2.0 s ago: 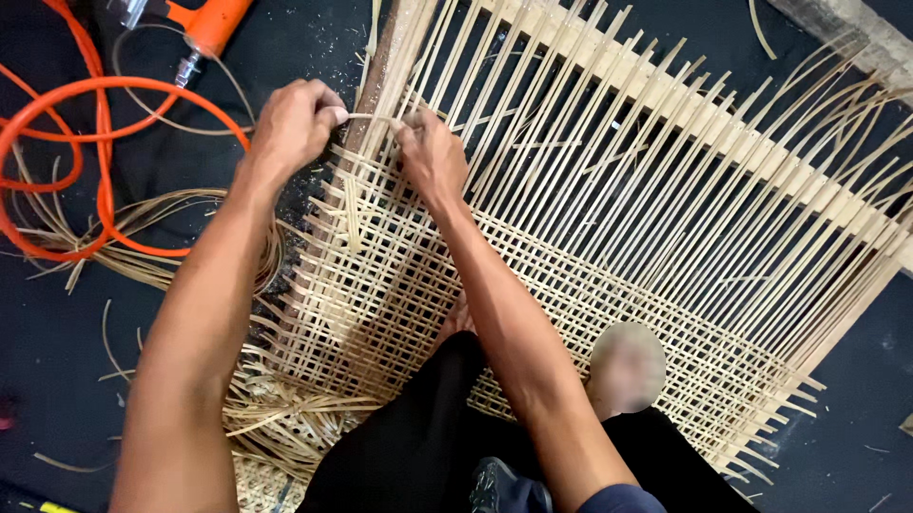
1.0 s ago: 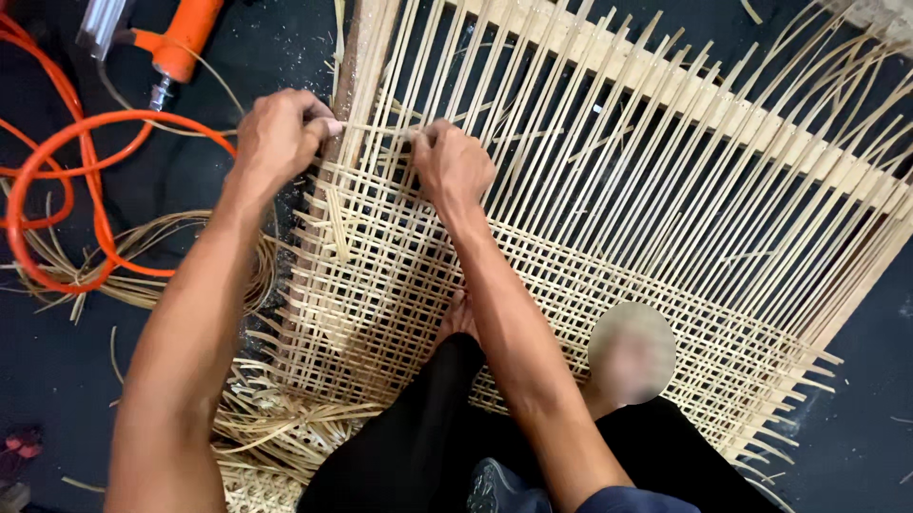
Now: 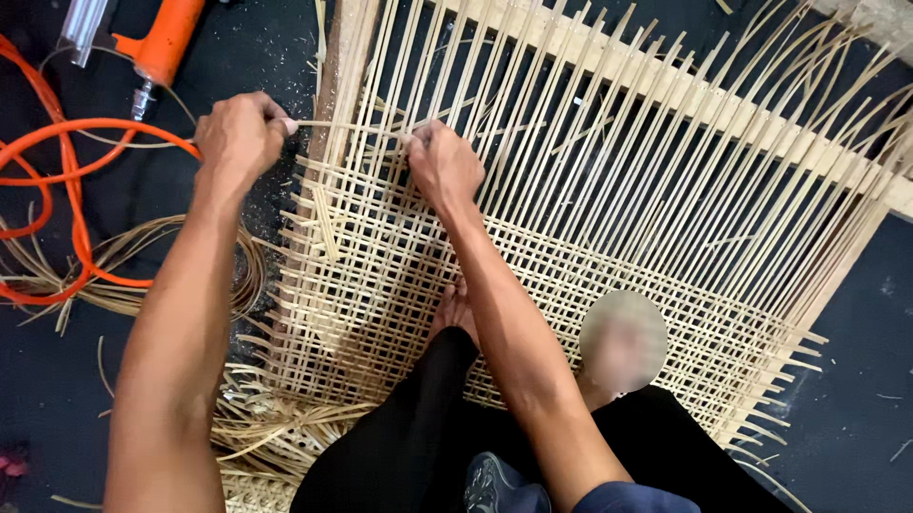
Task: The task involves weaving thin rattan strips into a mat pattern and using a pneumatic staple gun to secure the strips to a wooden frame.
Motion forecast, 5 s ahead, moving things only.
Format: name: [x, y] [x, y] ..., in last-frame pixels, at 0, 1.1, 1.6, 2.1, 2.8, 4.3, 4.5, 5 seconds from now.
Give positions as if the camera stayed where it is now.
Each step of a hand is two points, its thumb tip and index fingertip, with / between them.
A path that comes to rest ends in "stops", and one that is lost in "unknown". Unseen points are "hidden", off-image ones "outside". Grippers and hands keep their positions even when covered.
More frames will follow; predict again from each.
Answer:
thin rattan strip: [325, 124] [354, 123] [356, 122] [367, 121] [366, 121] [388, 124] [387, 125] [404, 123]
left hand: [283, 122]/[284, 127] [321, 119]/[312, 120] [318, 117]/[313, 119] [323, 114]/[319, 114] [303, 109]/[304, 110] [301, 110]/[297, 108] [290, 103]/[294, 109] [328, 105]/[320, 106]
right hand: [417, 135]/[419, 153] [446, 127]/[454, 148] [462, 131]/[473, 152] [495, 146]/[497, 165] [506, 141]/[530, 139] [572, 153]/[586, 154] [568, 159]/[578, 171] [592, 176]/[592, 184]

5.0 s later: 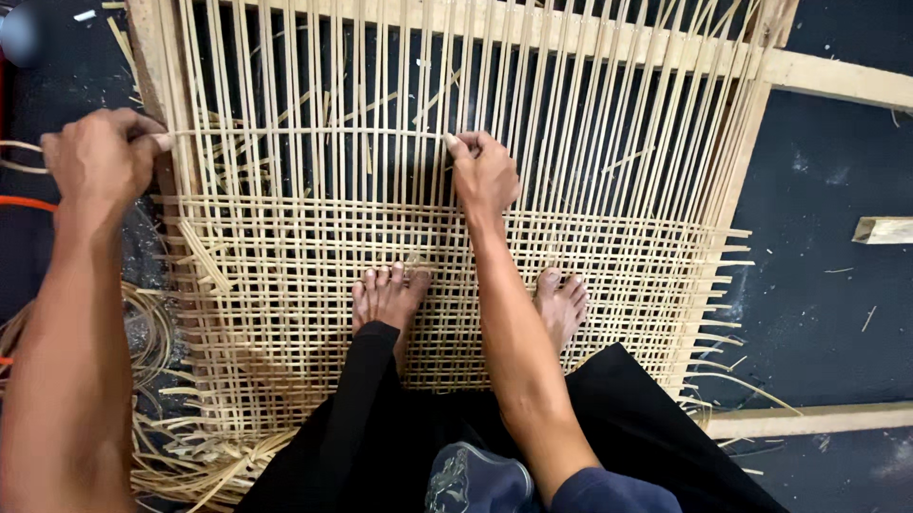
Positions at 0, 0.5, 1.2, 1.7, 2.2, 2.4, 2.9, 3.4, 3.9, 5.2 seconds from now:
thin rattan strip: [242, 131] [238, 129] [446, 185] [386, 185] [401, 181] [390, 192] [353, 206] [358, 211] [372, 195] [403, 179]
left hand: [167, 134]/[161, 137] [168, 135]/[158, 137] [152, 174]/[145, 165] [203, 265]/[166, 241] [171, 259]/[145, 245] [152, 247]/[143, 242] [123, 202]/[99, 194] [108, 191]/[87, 189] [133, 187]/[110, 174] [287, 238]/[270, 222]
right hand: [451, 133]/[459, 141] [451, 141]/[461, 155] [725, 213]/[748, 219] [335, 207]/[318, 184] [233, 208]/[216, 204] [218, 214]/[204, 215] [164, 205]/[169, 203] [210, 220]/[199, 196] [214, 223]/[194, 197] [516, 198]/[530, 186]

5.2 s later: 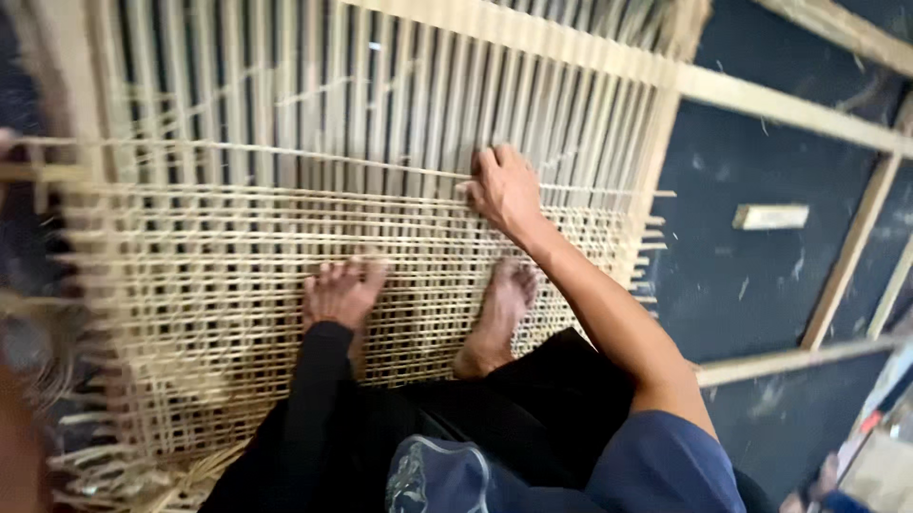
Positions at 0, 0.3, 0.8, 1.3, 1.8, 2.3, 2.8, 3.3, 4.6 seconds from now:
thin rattan strip: [349, 161] [393, 162] [399, 168] [362, 186] [278, 183] [262, 205] [215, 197] [186, 180] [223, 173]
left hand: [210, 226]/[190, 208] [385, 266]/[353, 272] [68, 139]/[59, 155] [24, 149]/[39, 146] [18, 176]/[41, 180] [81, 221]/[55, 183] [117, 205]/[33, 169] [82, 201]/[10, 162] [71, 199]/[5, 161]
right hand: [469, 181]/[484, 169] [509, 189]/[517, 182] [544, 190]/[549, 186] [153, 180]/[101, 155] [114, 182]/[81, 160] [138, 197]/[94, 169] [18, 140]/[22, 133] [111, 173]/[112, 154] [168, 163]/[172, 163]

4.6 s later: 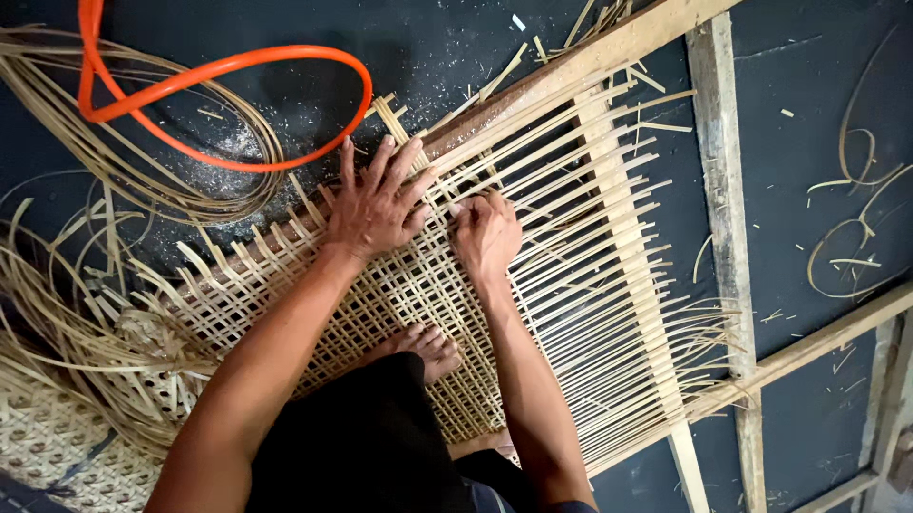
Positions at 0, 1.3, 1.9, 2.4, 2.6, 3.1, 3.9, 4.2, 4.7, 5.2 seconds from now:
orange pneumatic staple gun: hidden outside [499, 143] [537, 157] [484, 164] [427, 131] [429, 127] [419, 124] [416, 116] [426, 103]
orange air hose: [185, 81] [174, 95] [202, 145] [172, 141] [220, 128] [129, 118] [142, 106] [108, 105] [106, 99] [123, 95]
right hand: [462, 213]/[464, 216] outside [507, 169]/[503, 186] [520, 191]/[525, 196] [483, 191]/[483, 211] [429, 156]/[441, 169] [442, 148]/[453, 164] [426, 142]/[454, 161] [427, 127]/[444, 151] [414, 98]/[408, 113]

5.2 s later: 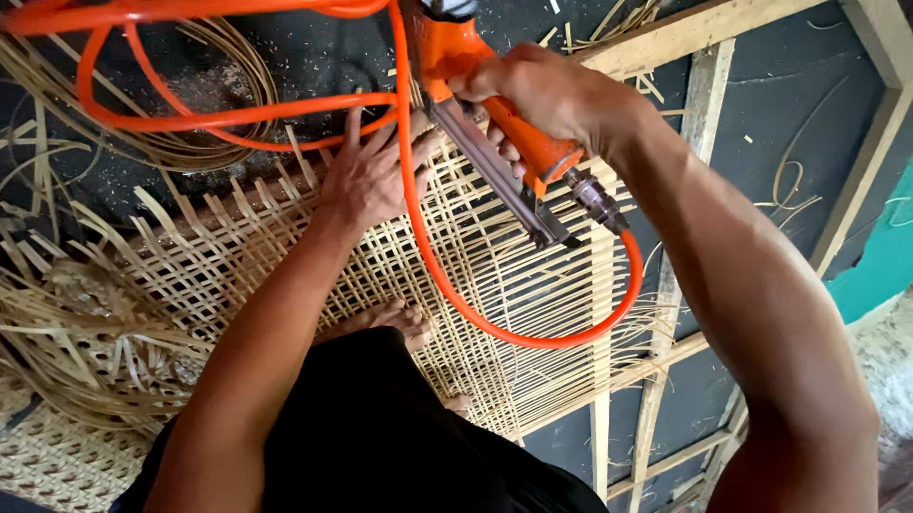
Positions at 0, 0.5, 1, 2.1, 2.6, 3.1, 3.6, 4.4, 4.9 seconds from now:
thin rattan strip: [502, 285] [502, 285] hidden [499, 336] [518, 386] hidden hidden hidden hidden
thin rattan strip: hidden hidden hidden hidden hidden [532, 352] [496, 373] [495, 364] [534, 314]
orange pneumatic staple gun: [478, 88] [550, 54] [526, 79] [641, 336] stops
orange air hose: [300, 103] [292, 72] [182, 13] [416, 240] stops
left hand: [429, 172]/[441, 129] [428, 176]/[445, 127] [431, 184]/[423, 136] [461, 268]/[474, 263] [505, 385]/[518, 373] [531, 373]/[518, 358] [525, 340]/[511, 339] [515, 335]/[511, 326] [521, 307]/[521, 305]
right hand: [468, 81]/[443, 89] [583, 33]/[535, 19] [465, 48]/[460, 59] [511, 358]/[504, 363] [529, 431]/[521, 424] [529, 359]/[526, 351] [539, 341]/[535, 333] [536, 352]/[529, 346] [543, 346]/[537, 340]

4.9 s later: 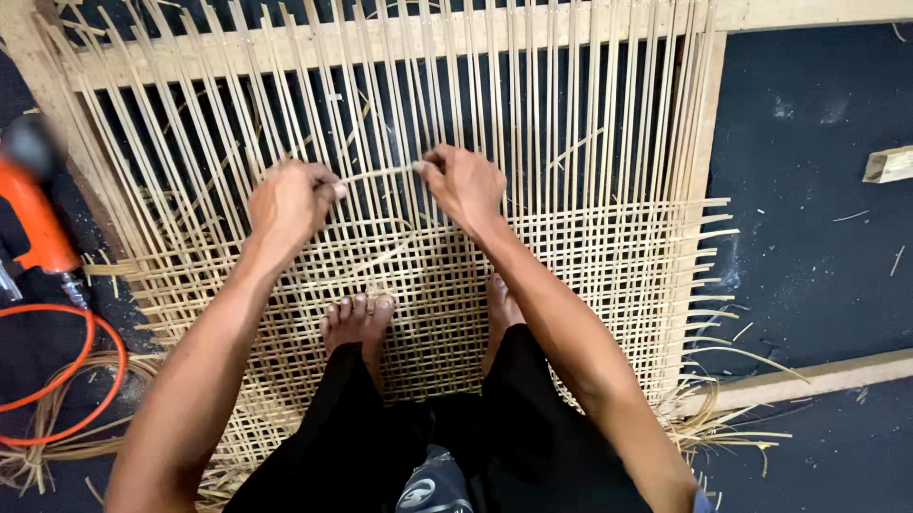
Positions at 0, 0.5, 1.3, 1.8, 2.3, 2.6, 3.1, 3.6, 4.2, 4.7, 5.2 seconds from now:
thin rattan strip: [357, 178] [368, 186] [378, 190] [381, 196] [390, 194] [392, 196] [404, 190] [413, 195] [421, 192] [427, 190] [437, 186]
left hand: [334, 198]/[341, 193] [345, 207]/[347, 213] [348, 212]/[349, 217] [352, 212]/[353, 217] [364, 210]/[358, 214] [362, 214]/[361, 218] [376, 212]/[368, 214] [381, 213]/[374, 214] [387, 213]/[377, 211] [390, 209]/[381, 208] [397, 209]/[392, 209]
right hand: [424, 169]/[427, 167] [440, 168]/[446, 166] [453, 167]/[455, 152] [471, 154]/[479, 142] [489, 151]/[506, 142] [496, 147]/[499, 138] [512, 148]/[521, 134] [533, 153]/[535, 145] [543, 146]/[550, 136] [565, 152]/[573, 139] [585, 150]/[594, 144]

